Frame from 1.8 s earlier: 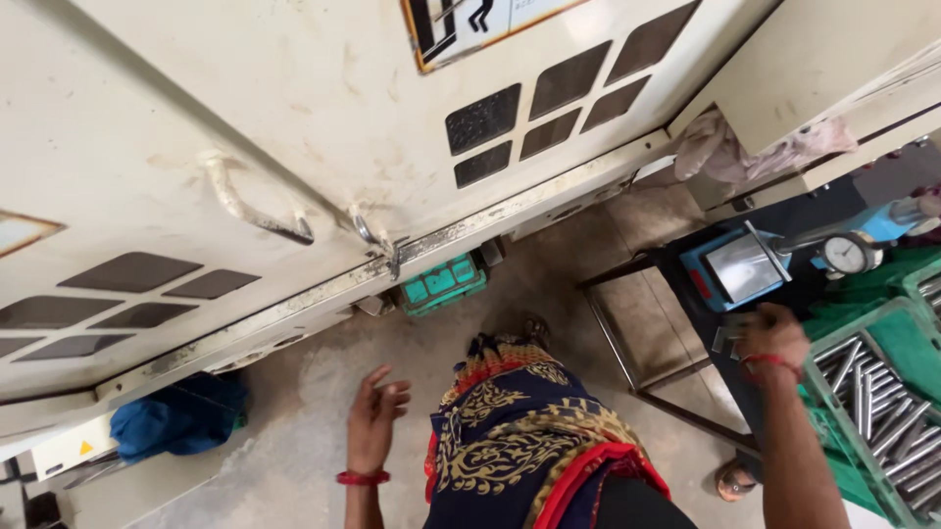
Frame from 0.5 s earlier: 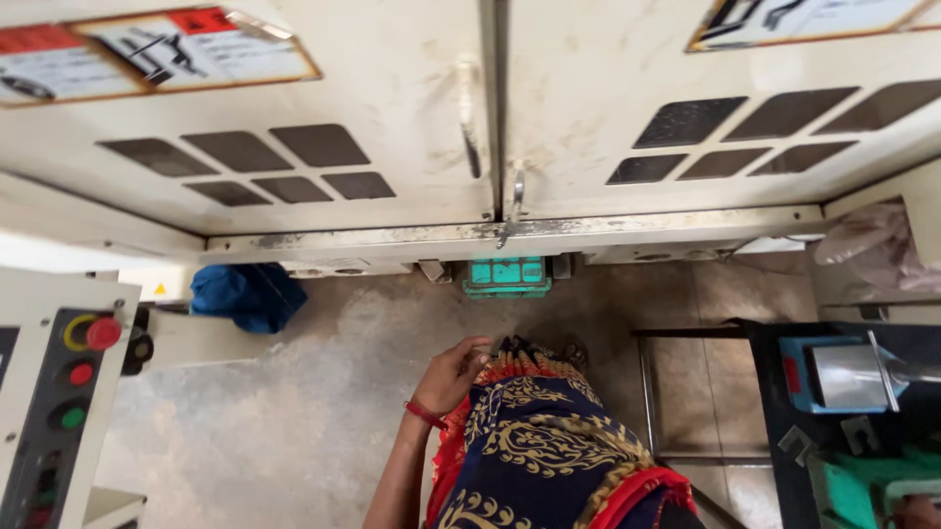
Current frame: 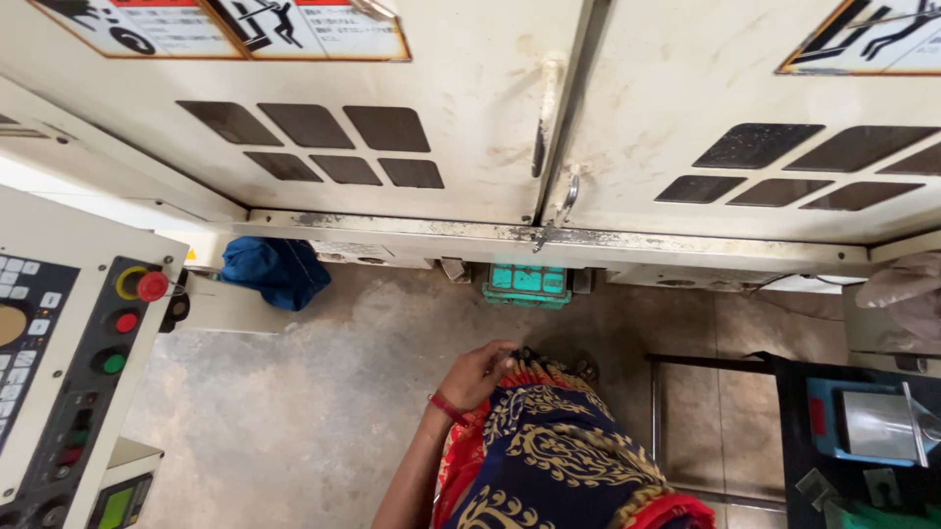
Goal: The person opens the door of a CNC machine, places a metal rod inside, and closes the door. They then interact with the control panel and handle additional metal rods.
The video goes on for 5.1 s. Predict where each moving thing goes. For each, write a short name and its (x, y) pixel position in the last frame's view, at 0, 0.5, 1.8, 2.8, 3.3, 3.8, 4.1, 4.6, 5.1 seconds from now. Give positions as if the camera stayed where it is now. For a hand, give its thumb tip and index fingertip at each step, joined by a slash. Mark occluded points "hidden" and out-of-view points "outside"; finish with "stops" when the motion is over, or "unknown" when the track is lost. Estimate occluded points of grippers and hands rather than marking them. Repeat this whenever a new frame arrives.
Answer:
cream sliding machine door with white handle: (368, 96) (368, 96) (368, 96) (368, 96) (391, 95) stops
cream sliding machine door with metal handle: (757, 110) (757, 110) (757, 110) (757, 110) (757, 110) (740, 79) (740, 85) (755, 72) (765, 71)
steel rod: hidden hidden (519, 277) (483, 275) (547, 161) (532, 153) stops
steel rod: hidden hidden (527, 317) (591, 257) (698, 206) (583, 183) stops
left hand: (510, 362)/(512, 343) (523, 363)/(529, 349) (514, 279)/(537, 282) (499, 245)/(517, 243) (574, 124)/(586, 96) (560, 128)/(580, 150) stops

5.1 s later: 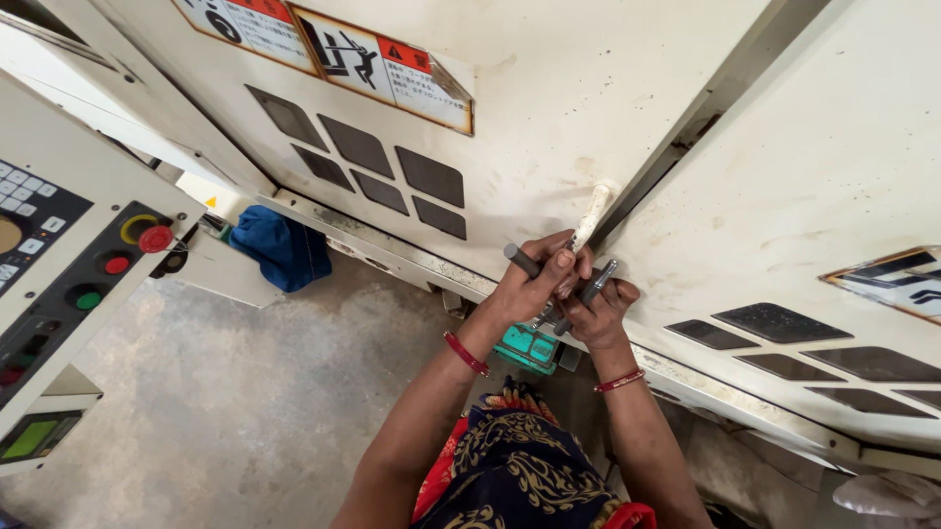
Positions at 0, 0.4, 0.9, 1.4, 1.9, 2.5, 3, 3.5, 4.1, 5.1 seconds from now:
cream sliding machine door with white handle: (438, 143) (436, 142) (437, 144) (436, 143) (435, 146) (434, 144) (412, 136) (364, 122) (331, 119) (330, 111)
cream sliding machine door with metal handle: (794, 257) (800, 260) (802, 270) (807, 273) (802, 274) (800, 273) (789, 274) (762, 273) (741, 270) (744, 264)
steel rod: (534, 269) (532, 272) (524, 266) (522, 266) (528, 272) (535, 272) (528, 256) (455, 232) (415, 218) (412, 214)
left hand: (567, 256)/(582, 275) (567, 257)/(581, 275) (562, 258)/(576, 277) (561, 258)/(576, 278) (565, 257)/(581, 275) (574, 257)/(585, 266) (563, 238)/(563, 249) (484, 215)/(503, 227) (440, 192)/(461, 208) (432, 192)/(455, 205)

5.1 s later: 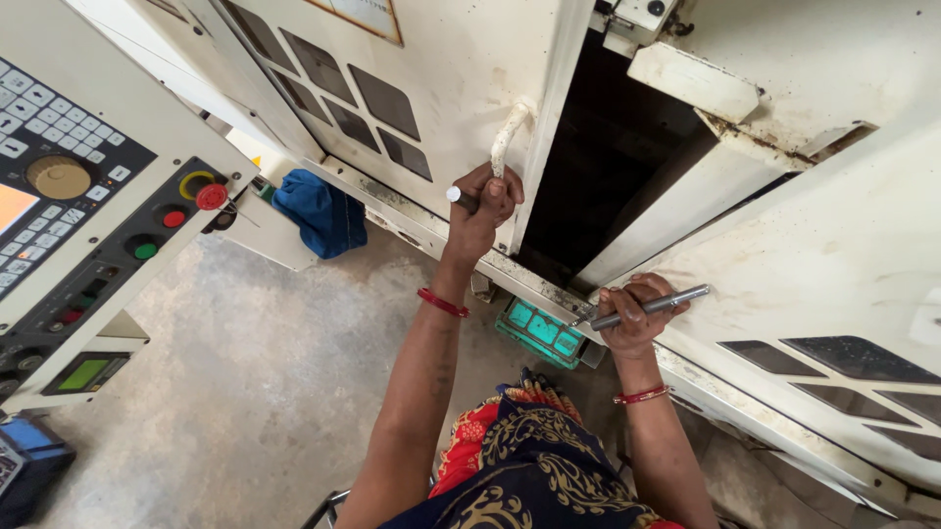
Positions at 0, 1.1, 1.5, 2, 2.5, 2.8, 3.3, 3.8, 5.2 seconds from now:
cream sliding machine door with metal handle: (838, 297) (845, 299) (855, 301) (878, 299) (890, 313) (886, 312) (873, 314) (882, 309) (863, 310)
steel rod: (470, 203) (467, 199) (467, 202) (461, 204) (458, 210) (460, 212) (457, 213) (444, 210) (449, 214)
steel rod: (650, 307) (650, 309) (649, 310) (638, 311) (628, 312) (627, 314) (627, 313) (629, 314) (635, 314)
left hand: (496, 182)/(516, 197) (486, 183)/(513, 197) (485, 183)/(512, 196) (478, 185)/(505, 194) (471, 189)/(499, 196) (470, 189)/(498, 194) (469, 189)/(496, 194) (433, 191)/(495, 192) (423, 193)/(494, 190)
right hand: (601, 283)/(612, 296) (598, 284)/(613, 295) (596, 282)/(610, 294) (593, 283)/(603, 297) (589, 291)/(593, 298) (587, 289)/(593, 298) (590, 288)/(589, 295) (591, 288)/(594, 298) (591, 288)/(601, 302)

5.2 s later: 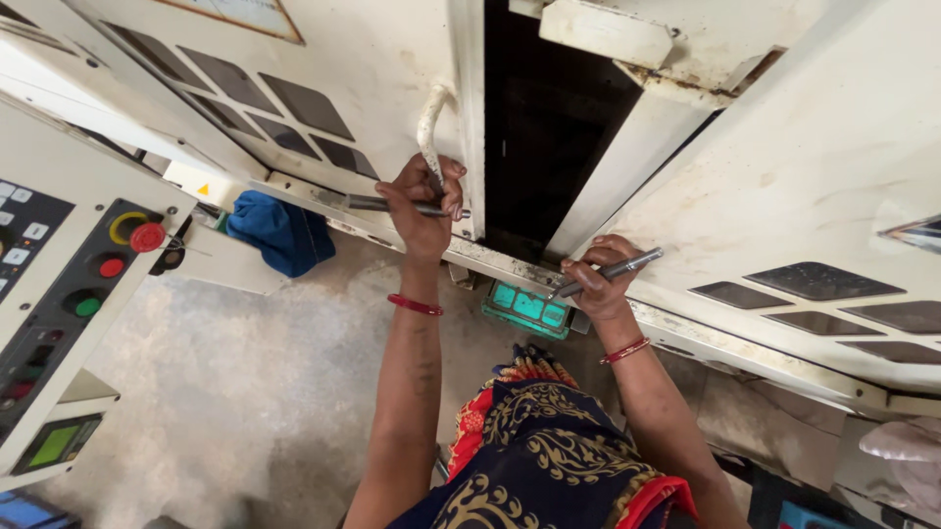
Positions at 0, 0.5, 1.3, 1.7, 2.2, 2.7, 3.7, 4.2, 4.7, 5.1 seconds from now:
cream sliding machine door with white handle: (312, 91) (314, 89) (314, 90) (316, 94) (312, 97) (314, 93) (270, 69) (251, 69) (253, 77) (270, 90)
cream sliding machine door with metal handle: (820, 228) (797, 228) (794, 229) (794, 228) (788, 229) (785, 230) (751, 246) (739, 243) (736, 237) (698, 258)
steel rod: (404, 206) (412, 204) (413, 201) (413, 199) (411, 197) (409, 191) (394, 190) (390, 198) (399, 203) (350, 253)
steel rod: (609, 272) (611, 272) (613, 270) (614, 269) (617, 270) (617, 269) (613, 277) (594, 266) stops
left hand: (373, 188)/(447, 173) (382, 184)/(451, 170) (394, 175)/(458, 171) (402, 167)/(459, 172) (408, 163)/(460, 174) (407, 160)/(460, 173) (405, 157)/(448, 178) (402, 164)/(446, 175) (408, 171)/(447, 170) (372, 240)/(353, 208)
right hand: (562, 255)/(574, 266) (566, 250)/(577, 265) (572, 248)/(580, 263) (572, 249)/(580, 264) (573, 251)/(576, 263) (573, 253)/(578, 265) (572, 274)/(590, 273) (557, 261)/(577, 261) (555, 251)/(571, 258) (562, 255)/(578, 257)

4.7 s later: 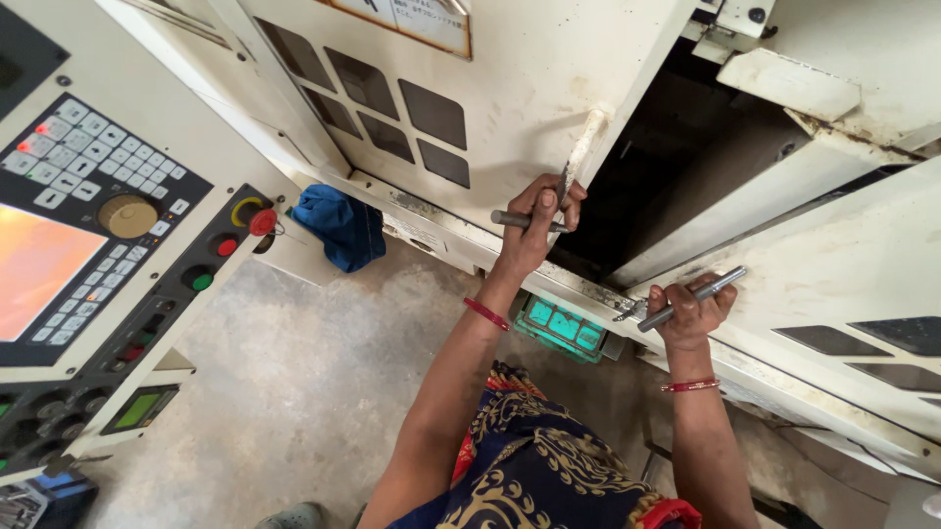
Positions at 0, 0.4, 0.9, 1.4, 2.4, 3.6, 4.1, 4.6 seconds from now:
cream sliding machine door with metal handle: (860, 291) (809, 306) (773, 305) (767, 305) (776, 301) (859, 296) (860, 293) (851, 292)
steel rod: (529, 222) (449, 261) (269, 334) (218, 355) (410, 324) (551, 206) stops
left hand: (549, 193)/(578, 195) (471, 251)/(458, 219) (268, 331)/(180, 333) (214, 350)/(118, 371) (415, 322)/(417, 297) (579, 198)/(578, 207) stops

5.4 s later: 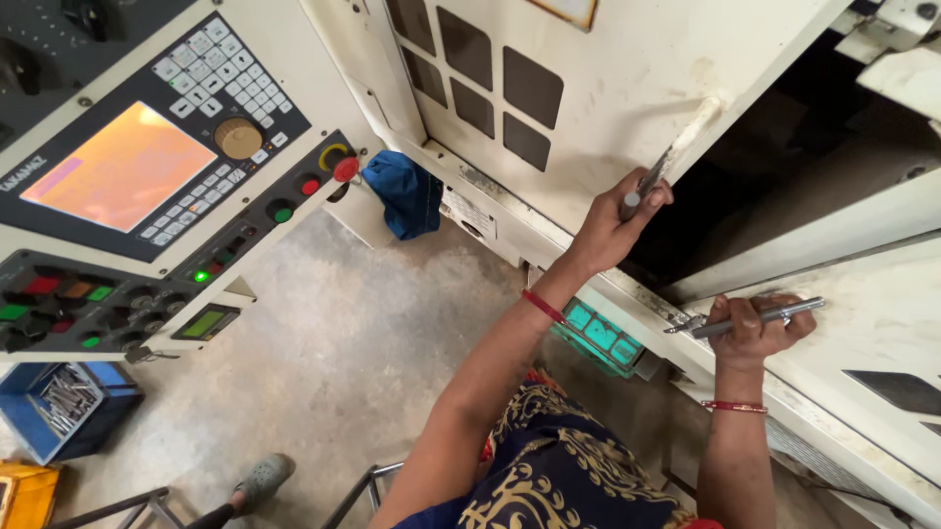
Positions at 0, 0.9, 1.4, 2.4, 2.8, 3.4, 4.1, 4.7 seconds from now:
cream sliding machine door with white handle: (566, 88) (552, 76) (548, 76) (549, 74) (550, 72) (546, 73) stops
cream sliding machine door with metal handle: (875, 341) (930, 351) (931, 347) (927, 346) (929, 345) (939, 348) stops
steel rod: (637, 198) (618, 206) stops

